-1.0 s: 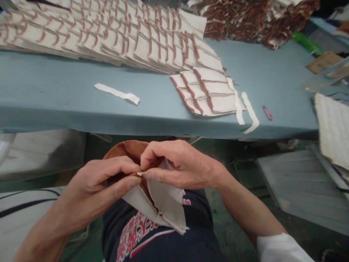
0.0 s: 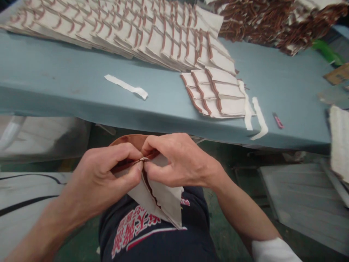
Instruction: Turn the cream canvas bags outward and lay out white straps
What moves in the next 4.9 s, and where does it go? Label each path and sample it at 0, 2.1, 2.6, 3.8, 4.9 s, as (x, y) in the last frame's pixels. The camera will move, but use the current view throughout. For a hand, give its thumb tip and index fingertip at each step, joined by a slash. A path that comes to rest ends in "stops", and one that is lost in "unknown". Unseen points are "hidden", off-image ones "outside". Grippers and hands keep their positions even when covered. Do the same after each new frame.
cream canvas bag with brown lining: (155, 192) (152, 187) (158, 187) (147, 185) (152, 178)
right hand: (149, 165)/(148, 163) (152, 168)/(152, 173) (146, 168)/(154, 175) (153, 179)/(167, 163) (134, 162)/(161, 154)

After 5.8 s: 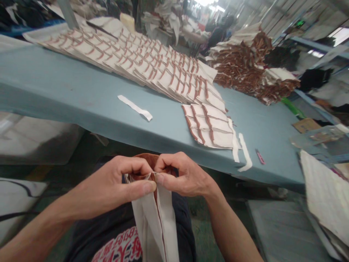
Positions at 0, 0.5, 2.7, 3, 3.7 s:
cream canvas bag with brown lining: (154, 215) (155, 213) (151, 200) (149, 196) (147, 196)
left hand: (151, 181)/(147, 194) (141, 177)/(135, 193) (140, 174)/(140, 188) (141, 171)/(149, 178) (144, 172)/(131, 190)
right hand: (149, 182)/(162, 180) (148, 183)/(154, 182) (154, 183)/(158, 186) (149, 182)/(157, 183) (149, 176)/(152, 177)

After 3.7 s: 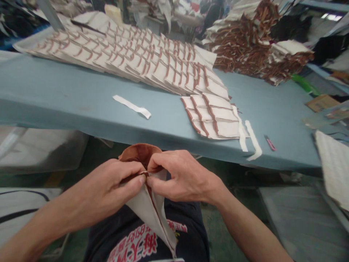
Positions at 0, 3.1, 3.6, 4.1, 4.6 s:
cream canvas bag with brown lining: (151, 202) hidden hidden (143, 167) (159, 199)
white fabric strap: (132, 106) (132, 106) (132, 109) (144, 131) (150, 164)
right hand: (151, 180)/(154, 181) (154, 110)/(152, 104) (142, 118)/(140, 122) (143, 136)/(143, 138) (156, 158)/(154, 163)

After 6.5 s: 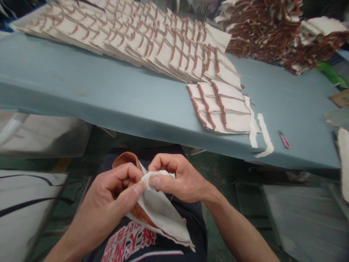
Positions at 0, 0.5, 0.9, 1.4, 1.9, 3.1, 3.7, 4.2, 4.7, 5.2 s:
cream canvas bag with brown lining: (155, 208) (144, 201) (135, 195) (133, 197) (138, 198) (143, 206) (142, 211) (146, 211) (145, 208) (143, 206)
white fabric strap: (152, 178) (146, 171) (140, 172) (139, 172) (136, 172) (144, 178) (145, 183) (145, 191) (142, 188) (140, 182)
right hand: (135, 193)/(152, 183) (135, 170)/(151, 175) (135, 171)/(144, 179) (141, 170)/(142, 172) (139, 167)/(140, 171) (152, 170)/(151, 182) (151, 180)/(149, 187) (155, 186)/(156, 190) (139, 188)/(150, 185) (140, 188)/(151, 184)

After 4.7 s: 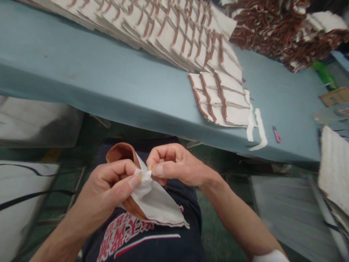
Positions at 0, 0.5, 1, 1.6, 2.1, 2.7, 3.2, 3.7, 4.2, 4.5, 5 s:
cream canvas bag with brown lining: (148, 196) (146, 195) (143, 197) (143, 198) (138, 199) (133, 198) (120, 196) (122, 196) (129, 202) stops
white fabric strap: (145, 177) (142, 172) (139, 170) (134, 175) (124, 179) (123, 178) (131, 189) (126, 195) (135, 190) (136, 185) (134, 185)
left hand: (142, 175)/(133, 191) (135, 172)/(128, 189) (127, 173)/(126, 189) (128, 171)/(127, 188) (134, 172)/(126, 179) (126, 171)/(111, 195) (103, 211)/(103, 229) (104, 214)/(107, 226) (132, 174)/(131, 192) (137, 174)/(137, 189) (135, 173)/(129, 194)
right hand: (145, 177)/(154, 174) (146, 176)/(154, 173) (138, 164)/(144, 164) (123, 177)/(127, 167) (111, 190)/(116, 182) (113, 177)/(128, 172) (125, 187)/(133, 190) (115, 199)/(133, 193) (118, 201)/(145, 189) (118, 191)/(147, 186) (116, 192)/(147, 184)

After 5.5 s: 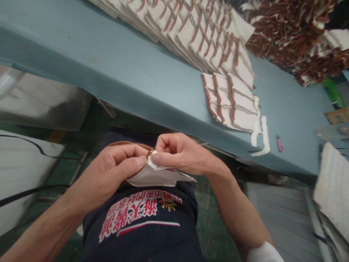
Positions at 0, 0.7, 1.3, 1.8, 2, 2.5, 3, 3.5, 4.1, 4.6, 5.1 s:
cream canvas bag with brown lining: (148, 173) (148, 171) (148, 171) (150, 170) (150, 169) (149, 169) (148, 169) (146, 175) (140, 164) (141, 185) (136, 185)
white fabric strap: (153, 160) (151, 159) (150, 157) (150, 157) (150, 156) (148, 155) (150, 158) (146, 166) (149, 173) (149, 175) (144, 174)
left hand: (148, 160)/(147, 169) (145, 159)/(143, 168) (149, 161)/(142, 171) (146, 162)/(146, 165) (147, 163)/(147, 163) (149, 160)/(146, 161) (146, 162)/(144, 166) (137, 167)/(142, 176) (140, 170)/(146, 178) (135, 173)/(144, 178) (133, 174)/(144, 179)
right hand: (139, 163)/(161, 160) (142, 159)/(158, 160) (151, 157)/(156, 159) (149, 156)/(155, 156) (149, 155)/(155, 155) (147, 154)/(155, 155) (138, 164)/(157, 156) (134, 174)/(153, 167) (135, 180)/(153, 169) (144, 169)/(153, 173) (145, 163)/(149, 173)

